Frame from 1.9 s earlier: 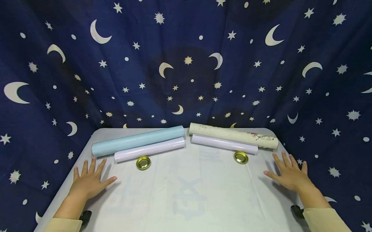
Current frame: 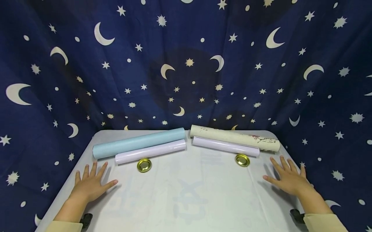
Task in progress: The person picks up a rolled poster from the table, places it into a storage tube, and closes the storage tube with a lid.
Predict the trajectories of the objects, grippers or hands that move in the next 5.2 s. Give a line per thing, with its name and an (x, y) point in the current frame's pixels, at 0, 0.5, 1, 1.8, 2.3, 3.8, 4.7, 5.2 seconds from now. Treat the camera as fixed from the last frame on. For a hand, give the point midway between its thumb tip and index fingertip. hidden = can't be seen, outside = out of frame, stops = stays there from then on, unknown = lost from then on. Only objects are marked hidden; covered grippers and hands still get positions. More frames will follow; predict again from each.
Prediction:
left hand: (116, 172) (115, 172) (118, 169) (132, 156) (140, 151) (150, 139) stops
right hand: (275, 167) (274, 166) (272, 162) (260, 154) (252, 149) (233, 145) (230, 145) (229, 146)

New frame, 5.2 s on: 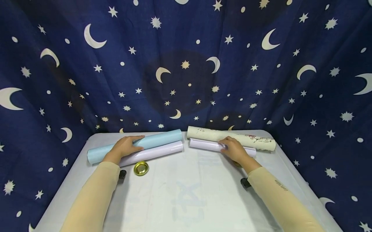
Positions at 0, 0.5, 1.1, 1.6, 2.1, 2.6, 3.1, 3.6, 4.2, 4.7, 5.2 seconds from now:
light blue storage tube: (137, 144) (135, 144) (130, 148) (131, 156) (132, 159) (134, 164) (136, 167) (139, 169) (140, 172) stops
rolled white poster: (223, 148) (223, 147) (230, 147) (234, 147) (234, 147) (229, 152) (223, 155) (220, 157) (213, 159) (208, 160) (205, 160)
left hand: (149, 142) (148, 142) (144, 146) (145, 152) (146, 157) (148, 161) (150, 166) (153, 168) (155, 170) stops
right hand: (226, 147) (226, 146) (232, 145) (237, 146) (237, 146) (232, 151) (228, 154) (224, 156) (219, 158) (214, 158) (211, 157)

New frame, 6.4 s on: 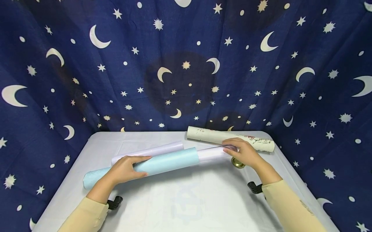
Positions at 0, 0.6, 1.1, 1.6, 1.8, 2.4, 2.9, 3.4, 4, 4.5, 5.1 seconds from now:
right hand: (229, 148) (235, 149) (234, 150) (229, 150) (228, 150) (227, 151) (224, 153) (221, 156) (218, 157) (215, 157) (211, 160)

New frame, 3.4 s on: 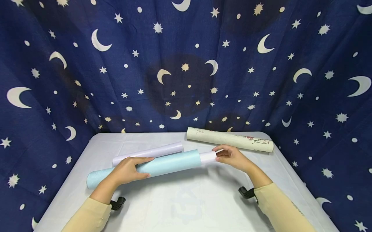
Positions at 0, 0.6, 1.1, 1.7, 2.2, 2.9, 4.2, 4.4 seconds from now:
right hand: (220, 156) (217, 157) (214, 157) (210, 160) (208, 160) (215, 157) (239, 155) (241, 156)

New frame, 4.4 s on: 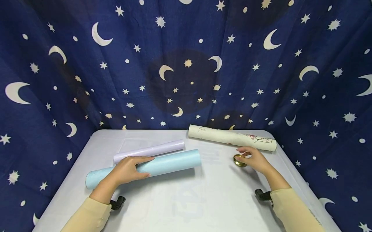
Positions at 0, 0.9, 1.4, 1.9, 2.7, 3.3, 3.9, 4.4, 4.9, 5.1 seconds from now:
gold metal lid: (240, 160) (240, 160) (240, 159) (240, 159) (240, 160) (241, 159) (242, 156) (237, 155) (232, 152) (231, 153)
right hand: (243, 154) (247, 158) (246, 160) (244, 161) (244, 161) (244, 161) (243, 158) (241, 156) (237, 153) (235, 153)

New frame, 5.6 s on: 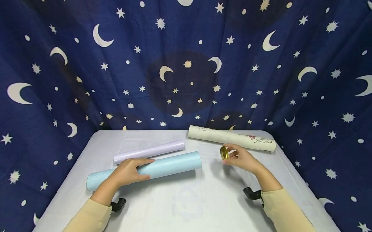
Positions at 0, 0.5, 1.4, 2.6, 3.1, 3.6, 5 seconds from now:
gold metal lid: (224, 153) (219, 154) (210, 157) (204, 158) stops
right hand: (230, 154) (224, 155) (216, 157) (209, 159) stops

